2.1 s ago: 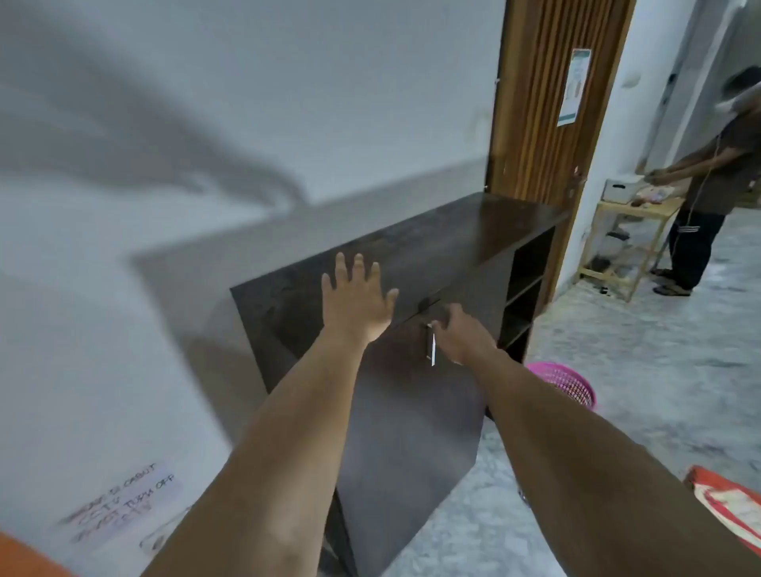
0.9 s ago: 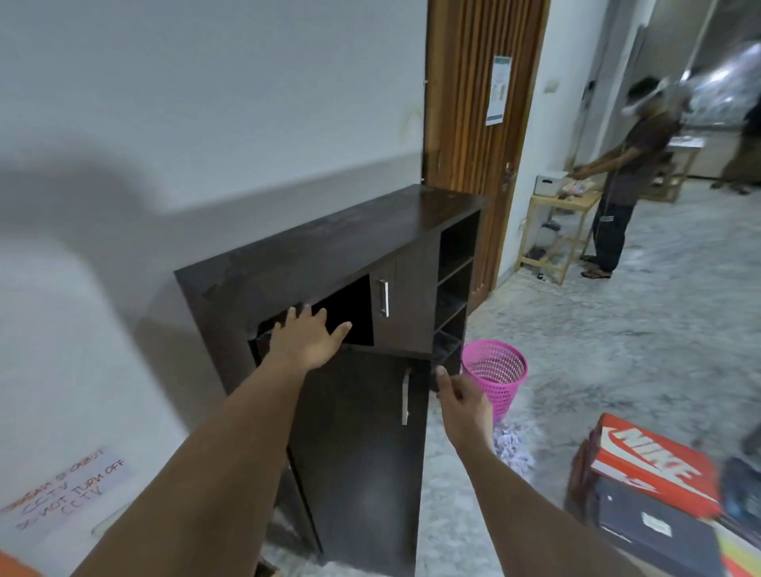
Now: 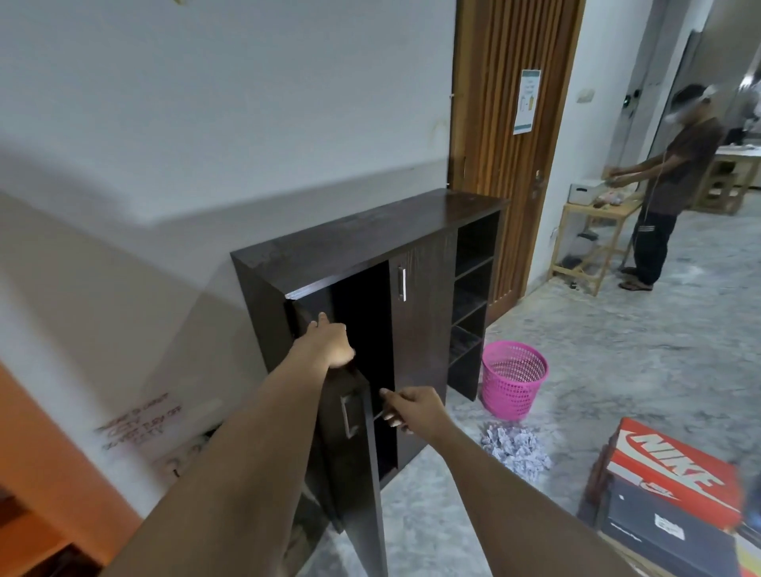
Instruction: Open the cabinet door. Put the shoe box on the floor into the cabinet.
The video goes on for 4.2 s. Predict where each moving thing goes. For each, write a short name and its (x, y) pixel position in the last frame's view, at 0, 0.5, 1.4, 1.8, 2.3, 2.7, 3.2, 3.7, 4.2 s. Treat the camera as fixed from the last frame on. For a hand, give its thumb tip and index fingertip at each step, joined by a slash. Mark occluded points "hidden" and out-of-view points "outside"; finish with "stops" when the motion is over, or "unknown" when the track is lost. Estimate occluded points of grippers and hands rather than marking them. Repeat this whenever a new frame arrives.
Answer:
dark cabinet door (left-hinged): (353, 464) (376, 452) (345, 530) stops
dark cabinet door (right-hinged): (422, 333) (422, 333) (419, 313) (439, 317) (485, 315) (489, 312) (436, 443) stops
left hand: (345, 354)/(340, 334) (391, 314)/(372, 286) (386, 251)/(378, 240) (387, 250)/(380, 241) (401, 249)/(395, 239) (413, 252)/(406, 234) (526, 319)/(509, 323) (632, 453)/(619, 454) (612, 497)/(598, 496)
right hand: (384, 393)/(389, 417) (454, 329)/(456, 344) (400, 267)/(407, 269) (439, 278)/(441, 269) (529, 254)/(540, 260) (518, 250)/(555, 256) (574, 323)/(603, 330) (713, 486)/(736, 511) (710, 545)/(735, 573)

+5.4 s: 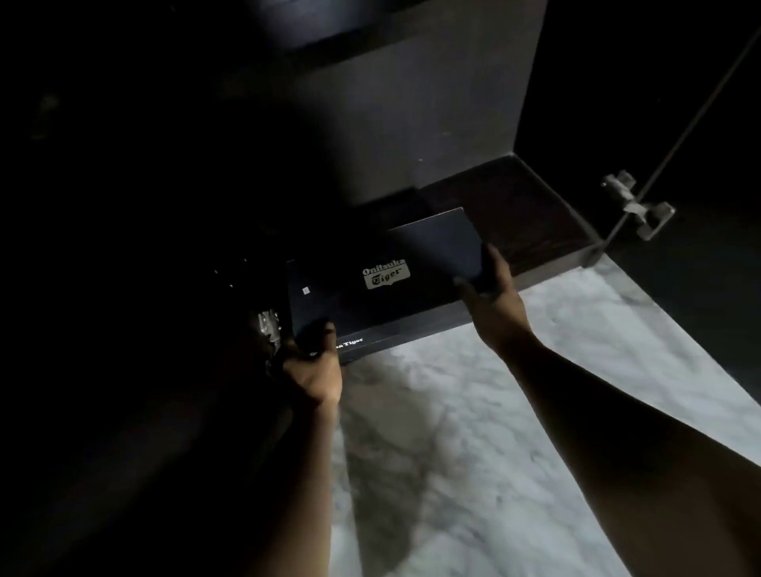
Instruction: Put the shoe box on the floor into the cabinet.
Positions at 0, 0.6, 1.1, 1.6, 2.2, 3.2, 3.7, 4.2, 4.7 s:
dark Onitsuka Tiger shoe box: (386, 280) (353, 237) hidden hidden hidden (372, 257) stops
tan shoe box with diamond logo: hidden hidden hidden hidden hidden (466, 255) (356, 201) (340, 193) (377, 205)
left hand: (321, 307)/(310, 340) (362, 287)/(364, 305) outside outside outside (354, 273)/(324, 270) (285, 236)/(284, 249) (300, 230)/(287, 250) (619, 348)/(585, 363)
right hand: (454, 282)/(485, 246) (439, 269)/(470, 250) outside unknown

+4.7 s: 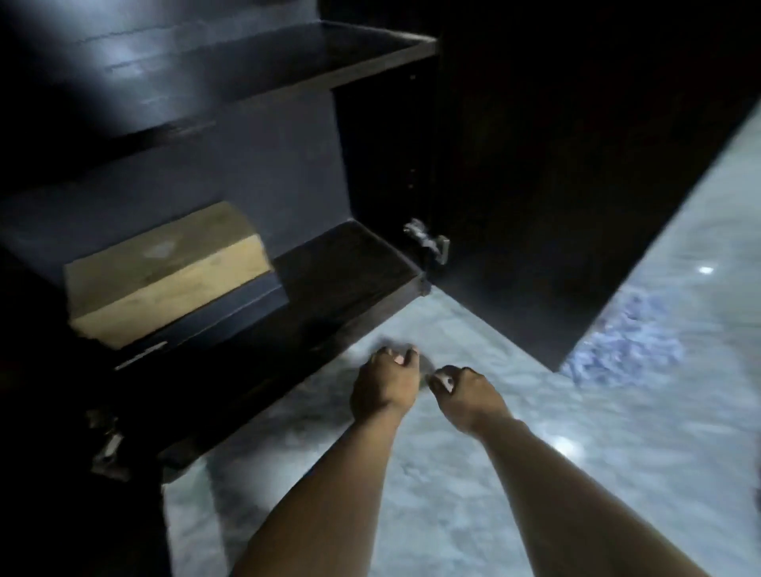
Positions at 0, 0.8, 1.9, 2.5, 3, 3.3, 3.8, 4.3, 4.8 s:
black Foamies shoe box: hidden outside (459, 415) (146, 238) (152, 231) hidden hidden hidden hidden
left hand: (414, 345)/(403, 366) outside (338, 404)/(333, 423) (34, 283)/(48, 294) unknown
right hand: (429, 377)/(433, 382) outside (553, 463)/(560, 412) (224, 207)/(250, 195) (217, 192)/(234, 182) (279, 247)/(309, 233) (749, 461)/outside unknown

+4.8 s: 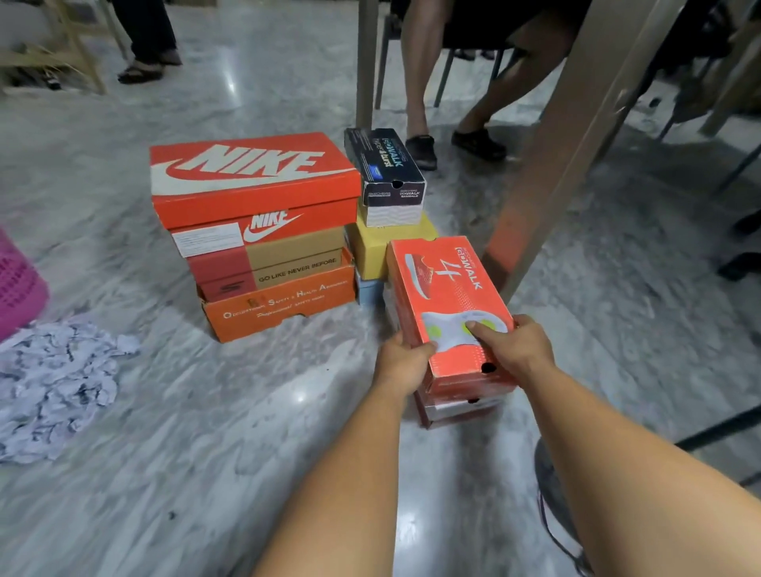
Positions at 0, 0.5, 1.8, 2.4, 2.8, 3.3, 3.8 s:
red GoWalk 4 shoe box: (449, 309) (216, 421) outside outside outside stops
white Skechers shoe box: (458, 408) (458, 408) (458, 408) (458, 408) (458, 408) (458, 408) (413, 366)
left hand: (438, 344)/(431, 339) (152, 471)/(146, 503) outside outside outside (296, 397)/(290, 420) (375, 383)/(353, 379)
right hand: (469, 322)/(497, 327) (254, 443)/(264, 414) outside outside outside (355, 343)/(368, 331) (415, 413)/(457, 387)

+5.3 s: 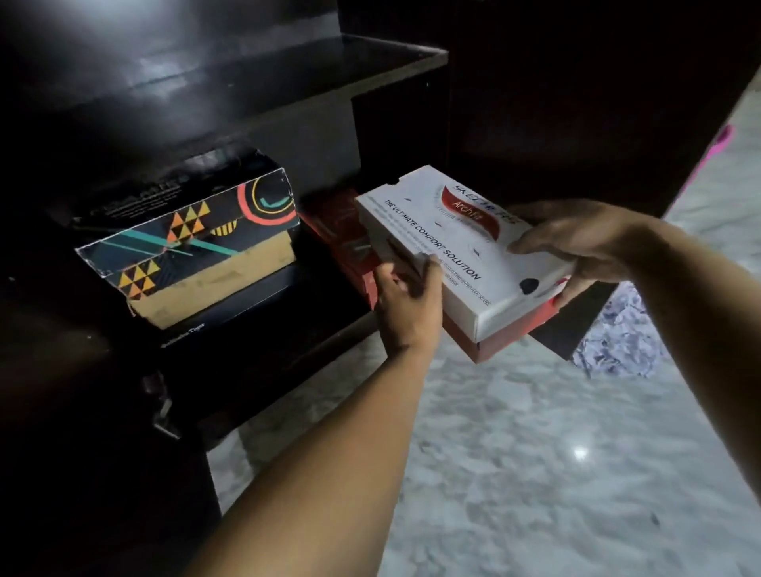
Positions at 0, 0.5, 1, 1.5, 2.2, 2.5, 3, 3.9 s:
white Skechers shoe box: (464, 250) (354, 200) (353, 191) (373, 196) stops
left hand: (430, 256)/(408, 266) (366, 222)/(338, 206) (363, 217)/(338, 200) (424, 329)/(413, 340) outside outside outside outside
right hand: (511, 253)/(497, 218) (390, 223)/(391, 206) (384, 218)/(384, 201) (467, 293)/(467, 283) outside outside outside unknown

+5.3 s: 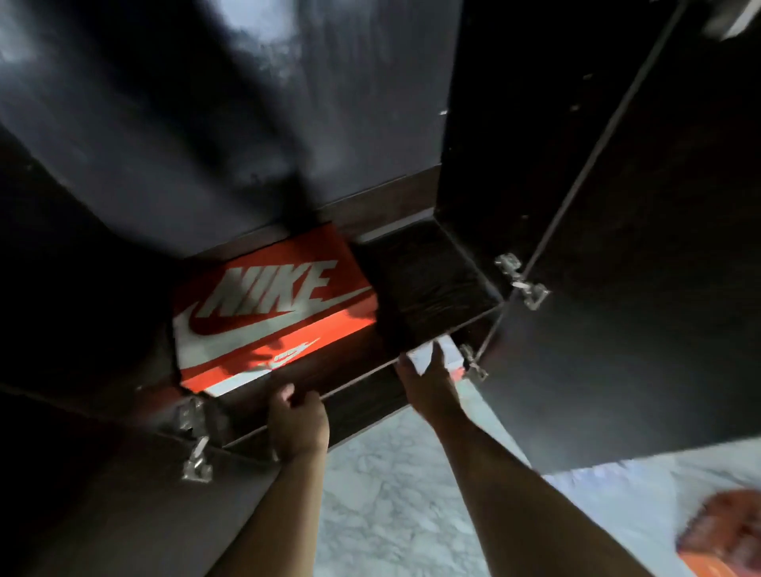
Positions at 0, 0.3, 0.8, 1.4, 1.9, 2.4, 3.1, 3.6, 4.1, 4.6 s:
tan and red Skechers Performance shoe box: outside outside outside outside outside (456, 466) (259, 279) (249, 279) hidden hidden
left hand: (310, 391)/(294, 385) (512, 497)/(507, 491) outside outside outside (380, 557)/(364, 526) (194, 349)/(161, 357) (182, 347)/(198, 370) (595, 558)/(590, 569) outside
right hand: (401, 353)/(433, 342) (617, 543)/(650, 556) outside outside outside outside/(580, 534) (325, 277)/(347, 249) (323, 276)/(361, 266) (684, 537)/(685, 553) outside

